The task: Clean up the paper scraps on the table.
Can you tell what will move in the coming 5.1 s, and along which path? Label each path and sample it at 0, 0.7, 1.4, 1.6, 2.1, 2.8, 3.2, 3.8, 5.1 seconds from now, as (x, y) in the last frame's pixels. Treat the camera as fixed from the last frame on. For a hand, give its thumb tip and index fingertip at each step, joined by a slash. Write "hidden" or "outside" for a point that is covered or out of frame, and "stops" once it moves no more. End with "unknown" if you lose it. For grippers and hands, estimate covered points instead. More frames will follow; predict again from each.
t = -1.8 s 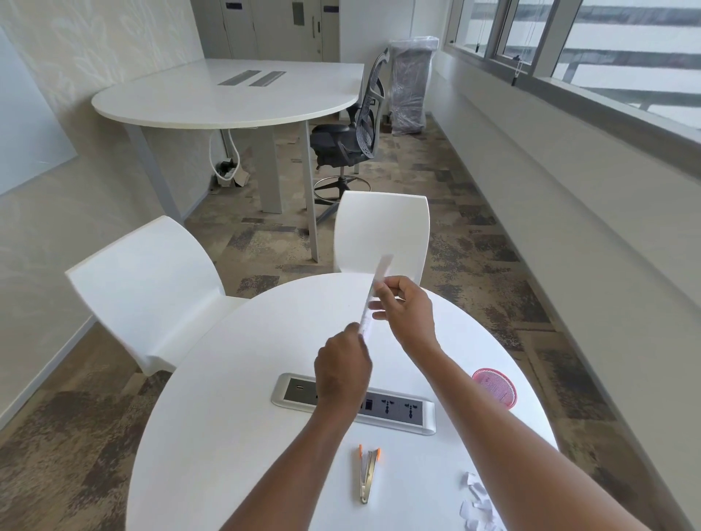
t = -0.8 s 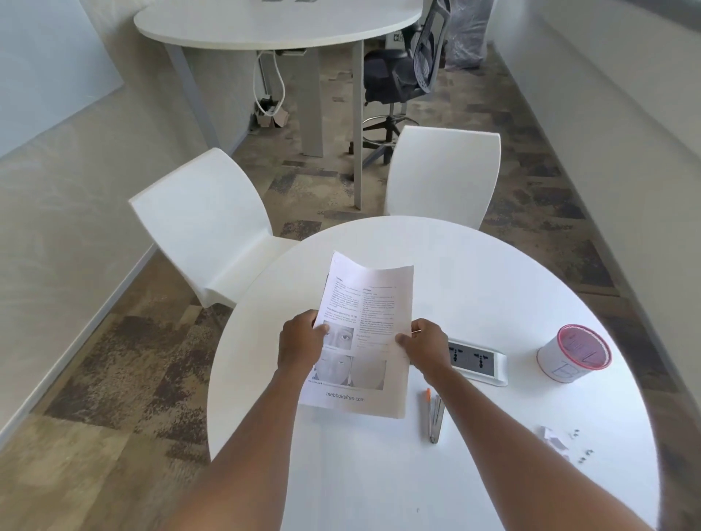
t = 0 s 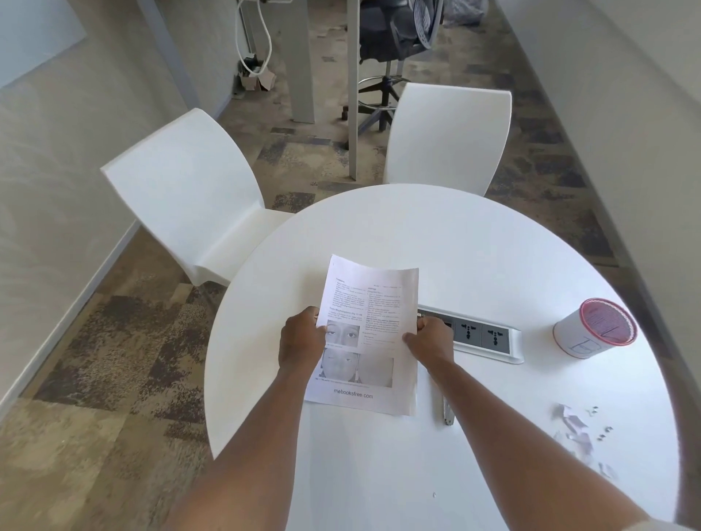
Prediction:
bunch of white paper scraps: (576, 435) (576, 435) (576, 435) (576, 435) (576, 435) (575, 431) (595, 405) (629, 362) hidden
left hand: (320, 330)/(322, 321) (321, 328)/(323, 314) (523, 382)/(510, 342) (537, 399)/(523, 361) (521, 410)/(513, 374) (520, 408)/(509, 372) stops
right hand: (412, 341)/(418, 339) (445, 341)/(431, 337) (581, 383)/(555, 359) (602, 397)/(571, 370) (581, 425)/(563, 394) (572, 453)/(560, 414) (572, 433)/(562, 434) (622, 358)/(616, 355) (576, 377)/(569, 374)

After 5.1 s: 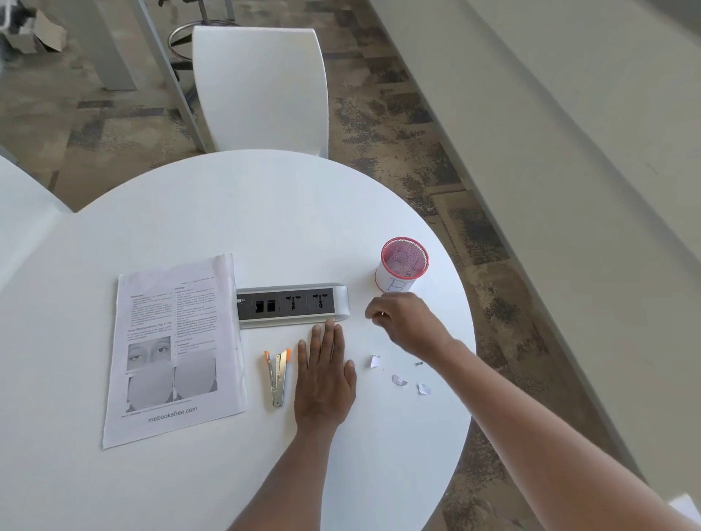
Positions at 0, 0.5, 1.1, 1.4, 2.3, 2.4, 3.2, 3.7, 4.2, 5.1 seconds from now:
right hand: (379, 320)/(373, 319) (377, 366)/(372, 371) (414, 254)/(403, 253) (409, 266)/(398, 262) (429, 402)/(422, 391) (421, 397)/(411, 392) (413, 388)/(399, 389) (423, 254)/(413, 252) (429, 256)/(412, 250) (423, 259)/(410, 253)

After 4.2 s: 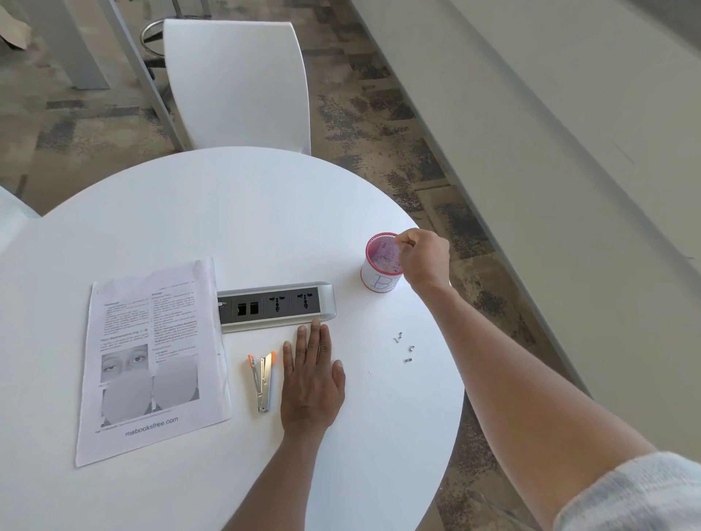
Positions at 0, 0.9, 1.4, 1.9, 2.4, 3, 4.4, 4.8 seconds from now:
right hand: (414, 251)/(397, 245) (409, 254)/(395, 249) (378, 351)/(373, 349) (378, 378)/(380, 389) (396, 308)/(394, 320) (409, 252)/(399, 255) (419, 363)/(413, 368) (424, 350)/(418, 344)

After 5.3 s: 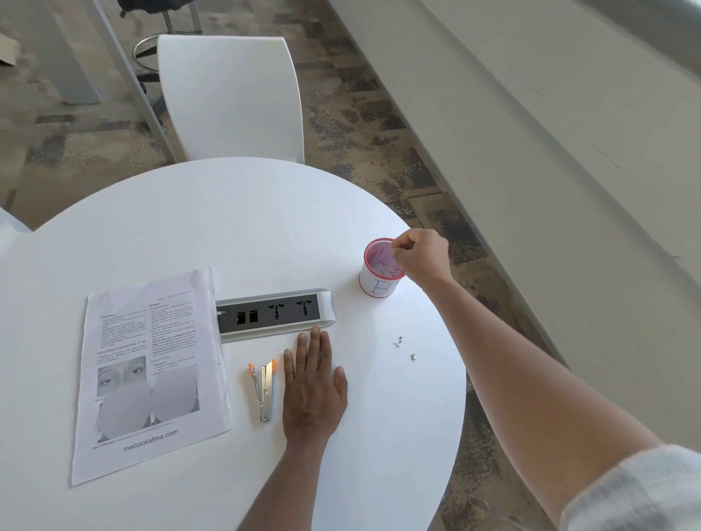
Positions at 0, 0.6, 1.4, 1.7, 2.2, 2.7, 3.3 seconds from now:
right hand: (403, 253)/(393, 250) (421, 359)/(418, 348) (411, 357)/(403, 355) (411, 347)/(400, 345) (424, 299)/(429, 295) (395, 257)/(385, 248) (371, 332)/(366, 323)

